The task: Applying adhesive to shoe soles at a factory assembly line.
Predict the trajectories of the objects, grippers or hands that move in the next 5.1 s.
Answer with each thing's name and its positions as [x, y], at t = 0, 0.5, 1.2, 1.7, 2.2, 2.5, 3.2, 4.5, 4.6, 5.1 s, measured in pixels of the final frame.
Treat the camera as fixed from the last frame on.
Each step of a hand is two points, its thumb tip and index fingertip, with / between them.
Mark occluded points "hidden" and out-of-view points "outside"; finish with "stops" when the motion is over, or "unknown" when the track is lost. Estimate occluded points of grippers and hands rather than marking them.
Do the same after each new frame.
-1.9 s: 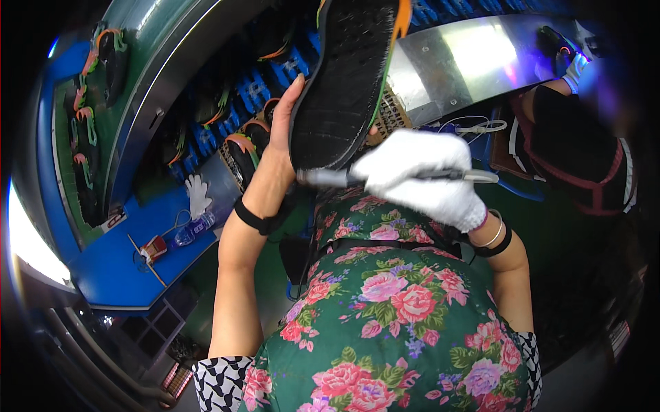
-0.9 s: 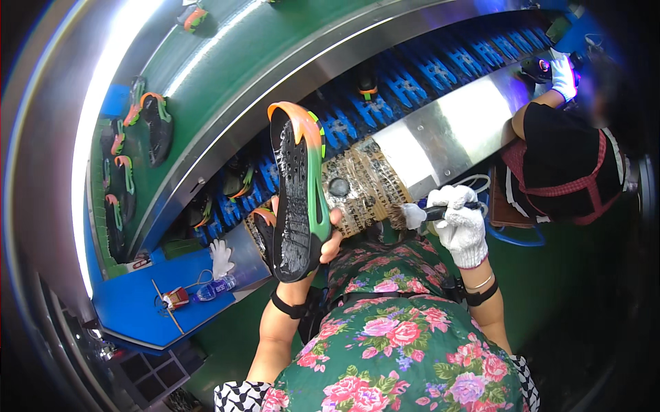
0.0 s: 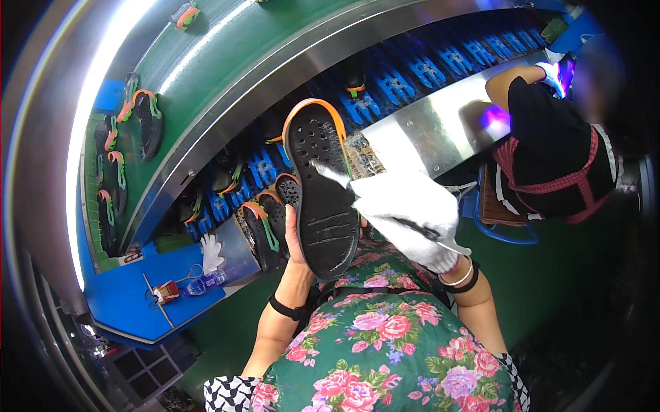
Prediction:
adhesive brush with feed tube: [356, 188] [348, 234] [408, 207] [399, 202] [393, 204] [391, 204] [408, 208] [416, 199] [413, 197] [396, 201]
black sole with orange-green trim: [323, 191] [319, 189] [239, 192] [189, 122] [175, 64] stops
black sole with orange-green trim: hidden hidden outside outside outside outside outside outside outside [261, 17]
left hand: [272, 204]/[330, 186] [278, 197]/[328, 176] [247, 215]/[249, 173] [134, 166]/[199, 106] [159, 119]/[194, 105] [158, 91]/[176, 96] [189, 41]/[188, 39] outside outside [244, 43]/[229, 28]
right hand: [375, 214]/[371, 207] [364, 257]/[348, 251] [422, 211]/[422, 200] [410, 205]/[407, 192] [403, 206]/[399, 196] [401, 207]/[397, 197] [416, 210]/[414, 200] [422, 203]/[421, 193] [417, 202]/[418, 191] [401, 205]/[397, 194]

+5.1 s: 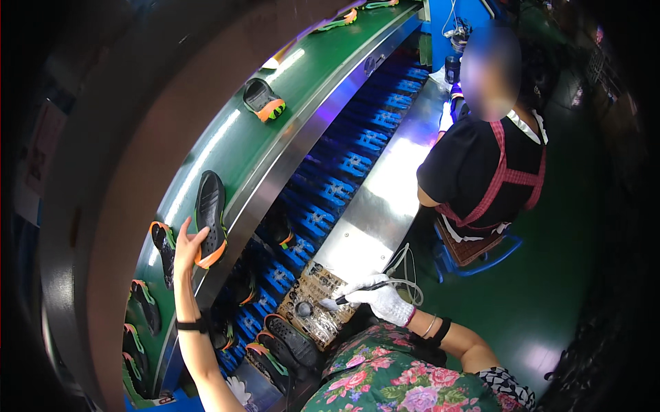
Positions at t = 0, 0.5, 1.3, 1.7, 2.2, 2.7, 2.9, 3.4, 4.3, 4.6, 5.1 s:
adhesive brush with feed tube: [346, 299] [349, 298] [319, 309] [304, 289] [299, 282] [288, 305] [294, 298] [296, 316] [311, 318] [315, 318] [322, 322]
black sole with orange-green trim: [210, 218] [218, 255] [316, 319] [306, 314] [307, 312] [295, 306] [301, 307] [295, 303] [278, 297] [274, 295] [275, 291]
left hand: [206, 231]/[191, 219] [216, 264]/[218, 261] [280, 323]/[320, 297] [281, 321]/[307, 293] [285, 320]/[323, 292] [275, 324]/[311, 292] [279, 323]/[310, 294] [273, 323]/[307, 295] [257, 318]/[310, 295] [254, 318]/[299, 288] [250, 314]/[295, 286]
right hand: [351, 299]/[345, 293] [357, 298]/[350, 291] [333, 316]/[327, 309] [331, 309]/[320, 298] [316, 315]/[305, 310] [315, 317]/[298, 309] [317, 321]/[300, 312] [315, 331]/[302, 327] [328, 339]/[314, 332] [334, 335]/[322, 331] [339, 337]/[327, 332]

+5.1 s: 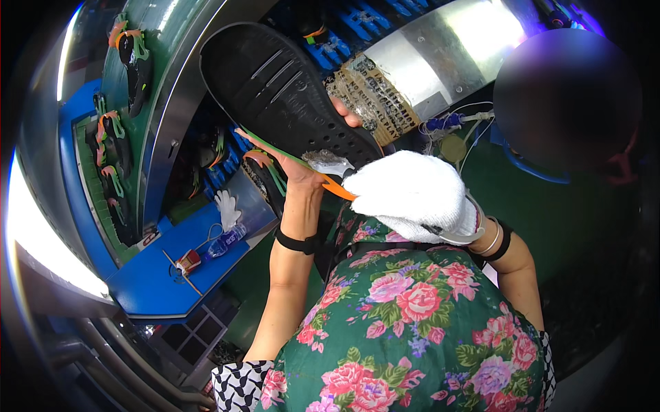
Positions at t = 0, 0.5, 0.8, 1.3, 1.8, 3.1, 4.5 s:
adhesive brush with feed tube: [356, 176] [371, 181] [375, 183] [384, 178] [387, 181] [384, 194] [399, 176]
black sole with orange-green trim: [287, 108] [293, 104] [293, 102] [290, 103] [290, 102] [305, 94] [296, 91]
left hand: [241, 138]/[323, 98] [237, 135]/[326, 82] [235, 136]/[328, 87] [229, 138]/[329, 93] [228, 136]/[330, 90] [241, 127]/[343, 84] [243, 135]/[339, 87]
right hand: [373, 207]/[360, 200] [391, 208]/[385, 197] [396, 206]/[385, 198] [402, 200]/[397, 191] [404, 202]/[401, 194] [399, 224]/[391, 221] [408, 202]/[403, 196]

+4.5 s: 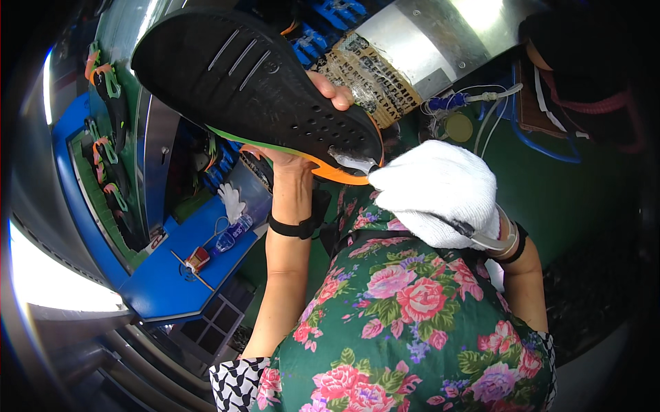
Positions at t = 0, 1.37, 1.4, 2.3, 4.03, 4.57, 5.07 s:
adhesive brush with feed tube: [382, 175] [389, 160] [388, 160] [403, 144] [373, 184] [380, 170] [406, 112]
black sole with orange-green trim: [263, 95] [291, 81] [295, 79] [333, 85] [388, 89] [388, 98] [378, 100]
left hand: [217, 148]/[308, 83] [214, 109]/[322, 52] [214, 107]/[322, 47] [270, 60]/[346, 54] [339, 45]/[398, 73] [362, 51]/[394, 78] [359, 97]/[388, 87]
right hand: [394, 202]/[385, 199] [407, 178]/[406, 172] [408, 175]/[408, 170] [424, 152]/[418, 143] [397, 209]/[382, 208] [405, 202]/[390, 199] [426, 126]/[419, 119]

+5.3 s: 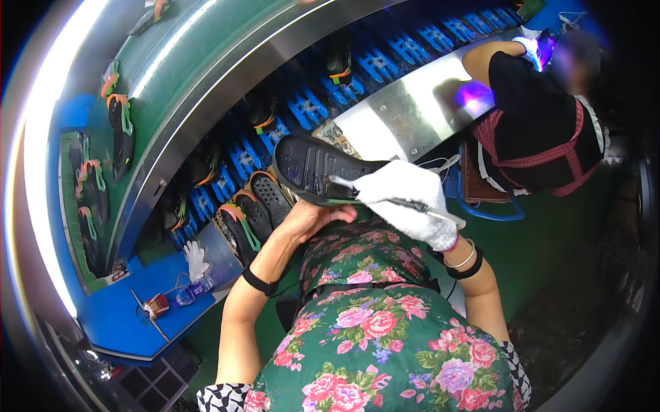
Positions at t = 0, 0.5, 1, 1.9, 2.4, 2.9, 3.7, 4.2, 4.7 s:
adhesive brush with feed tube: [363, 188] [353, 190] [321, 168] [325, 179] [315, 228] [328, 213] [330, 219] [329, 231] [323, 226]
black sole with orange-green trim: [340, 175] [320, 175] [324, 173] [287, 161] [277, 157] [277, 154] [314, 145] [342, 148] [339, 152]
left hand: [333, 192]/[350, 189] [279, 191]/[325, 165] [294, 188]/[341, 174] [258, 167]/[316, 137] [246, 165]/[312, 132] [238, 169]/[312, 132] [261, 146]/[320, 139] [291, 142]/[319, 141] [289, 147]/[319, 145]
right hand: [372, 201]/[368, 195] [365, 212]/[361, 203] [333, 213]/[312, 192] [334, 219]/[319, 205] [332, 250]/[319, 241] [339, 242]/[331, 235] [348, 251]/[332, 242] [352, 265]/[332, 257] [343, 251]/[330, 247]

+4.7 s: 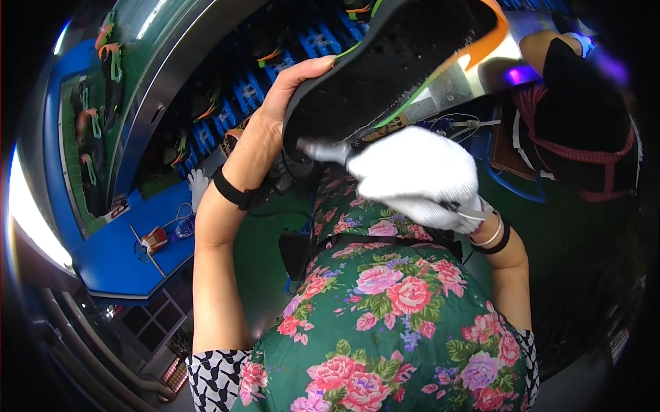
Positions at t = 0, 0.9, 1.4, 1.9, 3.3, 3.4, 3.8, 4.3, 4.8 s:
adhesive brush with feed tube: [356, 158] [364, 174] [456, 133] [436, 130] [433, 116] [434, 116] [448, 105] [416, 113] [445, 62]
black sole with orange-green trim: [384, 74] [326, 84] [235, 95] [200, 99] outside stops
black sole with orange-green trim: hidden hidden hidden hidden hidden hidden [313, 31] [409, 137] [438, 101]
left hand: [322, 59]/[359, 63] [282, 83]/[345, 78] [223, 110]/[249, 105] [160, 141]/[236, 86] outside outside [300, 43]/[298, 22] [319, 82]/[365, 70] [328, 74]/[380, 55]
right hand: [375, 191]/[363, 185] [392, 185]/[385, 173] [468, 139]/[474, 126] [448, 134]/[450, 123] [438, 119]/[439, 112] [444, 121]/[444, 114] [456, 119]/[449, 104] [426, 133]/[427, 115] [450, 109]/[452, 94]

